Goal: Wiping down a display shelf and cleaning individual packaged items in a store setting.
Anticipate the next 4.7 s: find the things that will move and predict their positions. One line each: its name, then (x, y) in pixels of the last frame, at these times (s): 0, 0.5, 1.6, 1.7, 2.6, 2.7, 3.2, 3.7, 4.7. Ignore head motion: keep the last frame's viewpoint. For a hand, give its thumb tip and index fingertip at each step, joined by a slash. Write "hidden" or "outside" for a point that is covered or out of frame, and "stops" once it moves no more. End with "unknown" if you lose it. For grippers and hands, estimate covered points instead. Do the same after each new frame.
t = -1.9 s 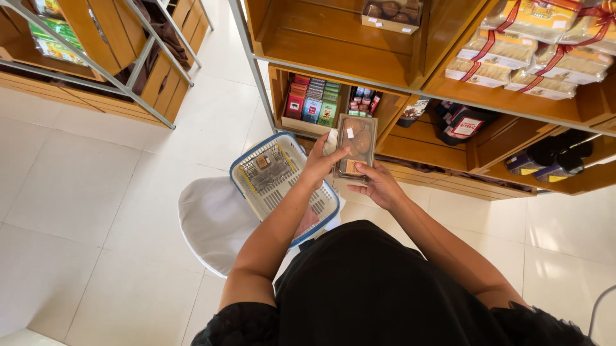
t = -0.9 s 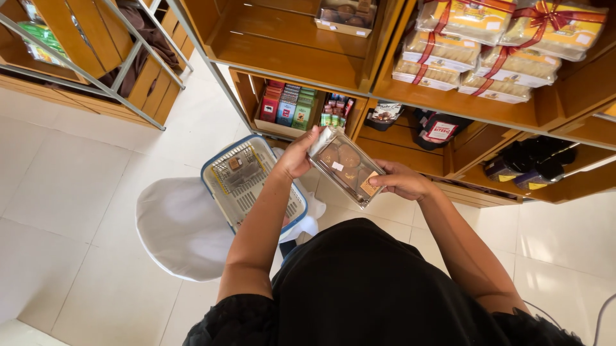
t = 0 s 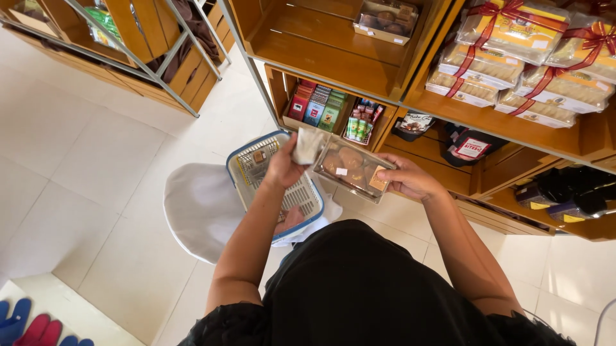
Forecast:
clear plastic box of cookies: (353, 168) (312, 174) (344, 87) (345, 72) (370, 42) (370, 40) (374, 41) (374, 39) (379, 42)
white wiping cloth: (308, 145) (292, 134) (289, 95) (294, 82) (325, 51) (325, 47) (331, 49) (333, 52) (312, 106)
left hand: (293, 133)/(305, 136) (294, 130)/(303, 126) (303, 79)/(303, 76) (307, 65)/(306, 64) (337, 37)/(334, 30) (340, 33)/(337, 28) (343, 36)/(341, 28) (344, 35)/(339, 31) (313, 88)/(316, 85)
right hand: (377, 175)/(371, 157) (318, 175)/(321, 160) (351, 74)/(364, 71) (352, 52)/(372, 52) (388, 27)/(404, 26) (385, 33)/(407, 26) (377, 42)/(405, 20) (369, 60)/(392, 35) (330, 115)/(348, 92)

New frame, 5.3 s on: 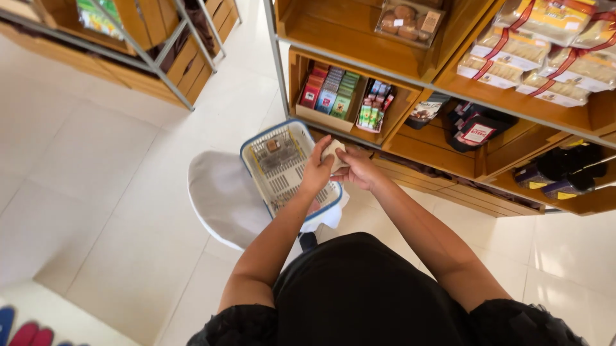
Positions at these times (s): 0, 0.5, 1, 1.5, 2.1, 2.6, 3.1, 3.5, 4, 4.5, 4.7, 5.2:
white wiping cloth: (334, 155) (338, 209) (304, 213) (262, 208) (252, 170) (263, 161) (265, 155) (291, 185) (288, 177) (279, 167) (281, 169) (296, 178)
small wrapped brown pastry: (272, 145) (272, 145) (272, 145) (272, 145) (272, 145) (263, 145) (263, 141) (291, 168) (291, 168) (292, 175) stops
small wrapped brown pastry: hidden hidden hidden hidden hidden hidden hidden (283, 148) (283, 148) (284, 155) (283, 155) (300, 158)
left hand: (332, 158)/(329, 136) (325, 222)/(332, 202) (306, 224)/(301, 202) (261, 214)/(263, 196) (243, 161)/(252, 164) (260, 152)/(257, 151) (261, 148)/(255, 142) (286, 176)/(282, 166) (282, 170)/(284, 169) (274, 158)/(274, 155) (276, 159)/(273, 155) (293, 160)/(296, 166)
right hand: (337, 149)/(335, 148) (342, 202)/(344, 198) (308, 210)/(309, 202) (271, 205)/(274, 199) (290, 169)/(290, 169) (281, 147)/(279, 142) (277, 147)/(274, 141) (305, 175)/(304, 167) (304, 162)/(303, 161) (293, 154)/(292, 149) (291, 155)/(292, 155) (312, 168)/(312, 167)

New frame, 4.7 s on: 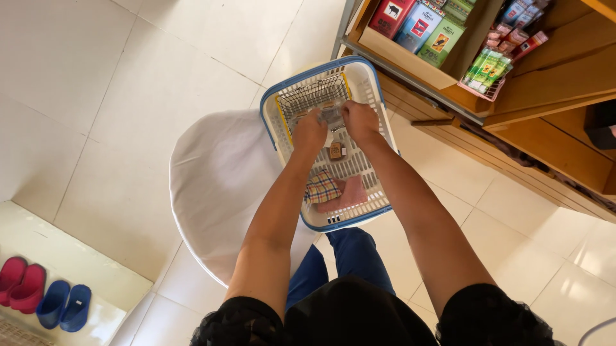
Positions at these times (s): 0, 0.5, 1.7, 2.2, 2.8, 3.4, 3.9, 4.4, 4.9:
white wiping cloth: (327, 138) (349, 159) (324, 140) (333, 158) (342, 178) (334, 161) (328, 147) (321, 132) (327, 140)
small wire basket with yellow trim: (313, 104) (313, 104) (313, 104) (313, 104) (313, 104) (313, 104) (313, 104) (332, 95) (342, 101)
small wrapped brown pastry: (332, 115) (365, 135) stops
small wrapped brown pastry: hidden (345, 111) (341, 116) (337, 117) (372, 156) (372, 149) (370, 154) stops
small wrapped brown pastry: (316, 114) (316, 114) (316, 114) (316, 114) (316, 114) (316, 114) (331, 122) (337, 106) (383, 157)
left hand: (322, 121)/(317, 112) (352, 134)/(349, 136) (318, 124)/(317, 120) (306, 123)/(303, 130) (339, 160)/(334, 164) (331, 155)/(329, 156) (320, 132)/(319, 125) (308, 117)/(292, 102) (315, 124)/(312, 123)
right hand: (343, 114)/(344, 112) (379, 152)/(379, 151) (357, 120)/(354, 112) (357, 121)/(355, 123) (381, 170)/(384, 169) (380, 162)/(382, 160) (347, 127)/(344, 119) (355, 114)/(352, 108) (380, 163)/(375, 165)

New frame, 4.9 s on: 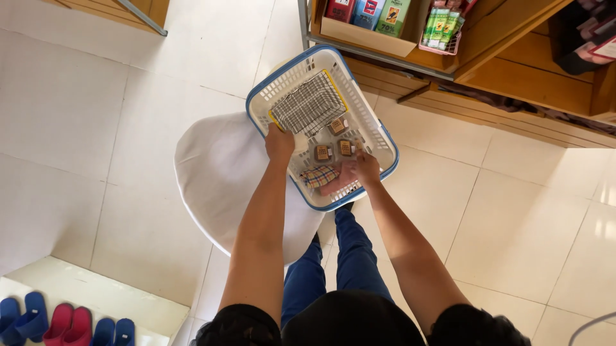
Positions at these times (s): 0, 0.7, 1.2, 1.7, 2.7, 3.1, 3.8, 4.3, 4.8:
white wiping cloth: (299, 143) (291, 222) (299, 293) (433, 252) outside outside (393, 339) (321, 338) outside
small wire basket with yellow trim: (308, 106) (341, 186) (391, 214) (447, 247) (588, 247) (549, 254) (428, 320) (381, 333) (380, 326)
left hand: (285, 130)/(282, 130) (288, 202)/(283, 193) (304, 306)/(302, 266) (426, 265)/(449, 246) outside outside (376, 343)/(389, 339) (319, 338)/(316, 334) outside
right hand: (356, 153)/(353, 157) (393, 190)/(391, 161) (427, 263)/(425, 214) (489, 294)/(496, 240) outside/(612, 258) (591, 306)/(579, 254) (474, 339)/(461, 279) (432, 341)/(418, 288) (423, 312)/(423, 276)

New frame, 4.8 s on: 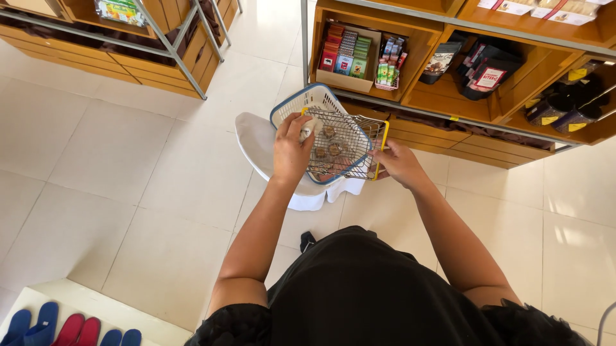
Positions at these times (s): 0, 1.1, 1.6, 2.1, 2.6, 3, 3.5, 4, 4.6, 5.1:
white wiping cloth: (310, 129) (422, 106) (447, 127) (390, 107) (369, 90) (340, 95) (315, 101) (348, 118) (348, 88) (295, 93)
small wire basket with yellow trim: (346, 144) (376, 117) (405, 115) (423, 106) (411, 103) (384, 106) (364, 91) (405, 98) (380, 125) (352, 127)
left hand: (312, 130)/(310, 118) (418, 119)/(425, 111) (434, 134)/(448, 127) (387, 113)/(389, 100) (386, 94)/(366, 79) (346, 97)/(343, 81) (318, 96)/(313, 84) (346, 98)/(336, 93) (341, 105)/(345, 84) (294, 111)/(289, 88)
right hand: (375, 152)/(375, 142) (418, 129)/(413, 119) (443, 122)/(439, 112) (445, 112)/(444, 100) (435, 107)/(434, 94) (415, 109)/(415, 93) (389, 114)/(392, 114) (393, 136)/(403, 117) (392, 140)/(389, 140) (383, 129)/(375, 116)

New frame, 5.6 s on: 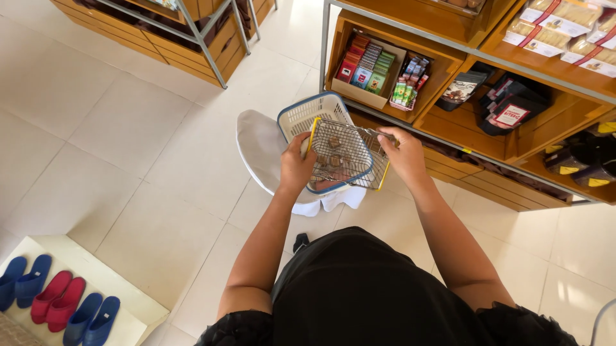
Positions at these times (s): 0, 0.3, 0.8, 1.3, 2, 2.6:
white wiping cloth: (308, 144) (302, 142) (317, 146) (322, 136) (393, 100) (421, 120)
small wire basket with yellow trim: (349, 155) (347, 138) (369, 135) (363, 147) (410, 150) (448, 150)
left hand: (310, 150)/(309, 133) (310, 143)/(304, 129) (333, 147)/(317, 127) (324, 129)/(331, 119) (388, 101)/(396, 85) (418, 132)/(424, 110)
right hand: (377, 140)/(378, 131) (380, 141)/(404, 140) (371, 157)/(383, 147) (375, 159)/(380, 146) (431, 143)/(434, 146) (458, 133)/(453, 123)

